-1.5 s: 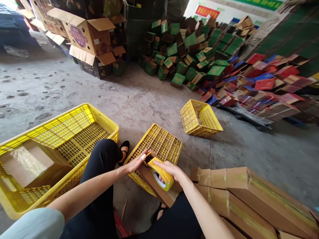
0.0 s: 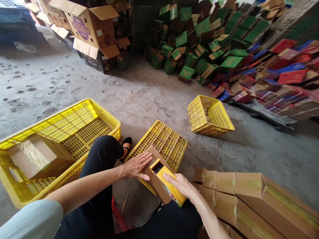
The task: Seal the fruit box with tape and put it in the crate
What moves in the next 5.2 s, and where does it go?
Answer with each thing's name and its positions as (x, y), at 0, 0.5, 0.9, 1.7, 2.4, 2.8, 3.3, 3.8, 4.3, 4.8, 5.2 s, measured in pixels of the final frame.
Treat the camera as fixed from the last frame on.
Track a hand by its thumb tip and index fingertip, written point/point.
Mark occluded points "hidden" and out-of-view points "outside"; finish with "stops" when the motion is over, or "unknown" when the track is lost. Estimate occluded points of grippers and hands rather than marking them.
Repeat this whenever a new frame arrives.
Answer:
small brown cardboard box: (158, 175) (159, 177) (160, 177) (161, 179) stops
yellow tape dispenser: (168, 181) (168, 182) (174, 192) (179, 199) (180, 201) (185, 209) (184, 211) (190, 219) (191, 224) (194, 230) (200, 238)
left hand: (148, 182)/(153, 158) (153, 186)/(159, 161) (153, 186)/(158, 160) (157, 195)/(163, 167) (159, 200)/(168, 175) (160, 201)/(168, 174) (161, 209)/(170, 181) (164, 216)/(174, 187) (164, 216)/(174, 188) (167, 226)/(179, 197) (167, 225)/(178, 195)
right hand: (162, 172)/(166, 181) (162, 173)/(166, 183) (171, 184)/(173, 193) (176, 191)/(178, 201) (175, 189)/(178, 202) (181, 200)/(186, 211) (182, 204)/(184, 213) (186, 209)/(188, 219) (188, 214)/(190, 223) (191, 221)/(193, 229) (194, 225)/(197, 235)

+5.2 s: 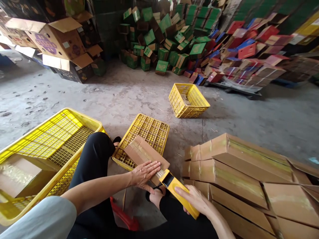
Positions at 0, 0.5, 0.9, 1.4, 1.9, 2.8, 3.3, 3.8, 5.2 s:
small brown cardboard box: (146, 159) (145, 159) (147, 158) (146, 158) (147, 159) (149, 158) (148, 161) (137, 163) (120, 164)
yellow tape dispenser: (179, 193) (177, 193) (184, 199) (183, 200) (188, 207) (178, 190) (172, 180) (169, 171) (134, 159)
left hand: (154, 194)/(161, 167) (158, 199)/(165, 172) (158, 197)/(165, 174) (158, 200)/(168, 177) (159, 202)/(168, 178) (160, 200)/(169, 175) (137, 141)/(136, 139) (128, 145)/(128, 141) (126, 146)/(123, 147)
right hand: (173, 184)/(178, 192) (173, 186)/(178, 194) (178, 192)/(184, 201) (178, 197)/(185, 202) (183, 200)/(189, 208) (175, 178)/(176, 185) (167, 171)/(163, 174) (164, 168)/(162, 174) (128, 158)/(137, 161)

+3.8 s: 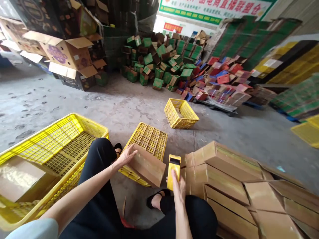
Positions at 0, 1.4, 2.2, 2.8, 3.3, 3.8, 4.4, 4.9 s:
small brown cardboard box: (146, 165) (136, 164) (138, 162) (139, 162) (138, 163) (140, 163) (142, 162) (143, 162)
yellow tape dispenser: (174, 171) (149, 159) (142, 155) (142, 155) (142, 156) (142, 156) (143, 156) (145, 158)
left hand: (139, 149)/(136, 147) (139, 149)/(137, 150) (127, 145)/(127, 145) (127, 146)/(126, 147) (127, 139)/(127, 144) (128, 141)/(136, 146) (130, 166)/(134, 149) (131, 167)/(134, 149)
right hand: (170, 168)/(167, 175) (146, 158)/(149, 162) (137, 151)/(143, 157) (137, 152)/(143, 157) (137, 152)/(143, 158) (137, 152)/(142, 157) (137, 151)/(143, 157) (142, 154)/(146, 160)

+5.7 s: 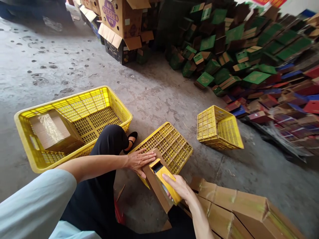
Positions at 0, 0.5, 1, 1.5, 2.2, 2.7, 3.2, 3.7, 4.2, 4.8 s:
yellow tape dispenser: (166, 181) (165, 181) (166, 182) (167, 186) (170, 191) (170, 191) (177, 200) (174, 200) (178, 205) (177, 207)
left hand: (145, 178)/(156, 158) (146, 182)/(158, 161) (146, 182)/(157, 161) (148, 188)/(159, 164) (148, 188)/(159, 165) (149, 192)/(161, 169) (149, 192)/(160, 169) (151, 199)/(164, 175) (151, 198)/(163, 175) (153, 203)/(166, 180)
right hand: (161, 172)/(163, 181) (162, 173)/(165, 182) (163, 176)/(165, 183) (164, 177)/(166, 186) (168, 184)/(169, 191) (167, 184)/(169, 192) (172, 191)/(175, 200) (171, 191)/(174, 202) (175, 199)/(178, 208) (176, 200)/(177, 209)

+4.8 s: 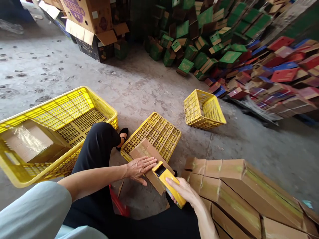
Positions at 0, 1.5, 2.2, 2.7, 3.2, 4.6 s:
small brown cardboard box: (152, 166) (152, 166) (152, 166) (147, 155) stops
yellow tape dispenser: (169, 183) (174, 191) (178, 196) (168, 181) (171, 184) (175, 190)
left hand: (147, 186)/(157, 163) (150, 192)/(160, 168) (149, 188)/(160, 169) (148, 179)/(158, 159) (149, 179)/(158, 160) (154, 193)/(164, 168)
right hand: (166, 177)/(169, 185) (169, 180)/(171, 190) (173, 188)/(176, 197) (165, 172)/(166, 181) (169, 177)/(171, 185) (171, 184)/(174, 192)

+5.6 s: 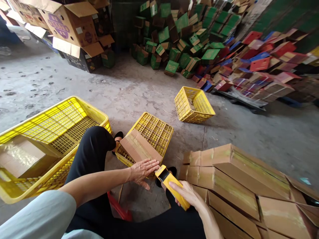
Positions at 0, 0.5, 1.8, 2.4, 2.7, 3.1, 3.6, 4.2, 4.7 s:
small brown cardboard box: (141, 151) (140, 151) (140, 151) (142, 153) (142, 154) (145, 160) stops
yellow tape dispenser: (172, 187) (175, 190) (175, 170) (165, 145) stops
left hand: (149, 190)/(159, 166) (149, 190)/(159, 167) (152, 192)/(160, 166) (134, 137)/(131, 129) (133, 136)/(130, 131) (134, 145)/(131, 139) (138, 165)/(142, 153) (139, 161)/(142, 150) (138, 162)/(139, 149)
right hand: (169, 181)/(173, 190) (171, 184)/(175, 192) (175, 167)/(177, 173) (163, 146)/(163, 144) unknown

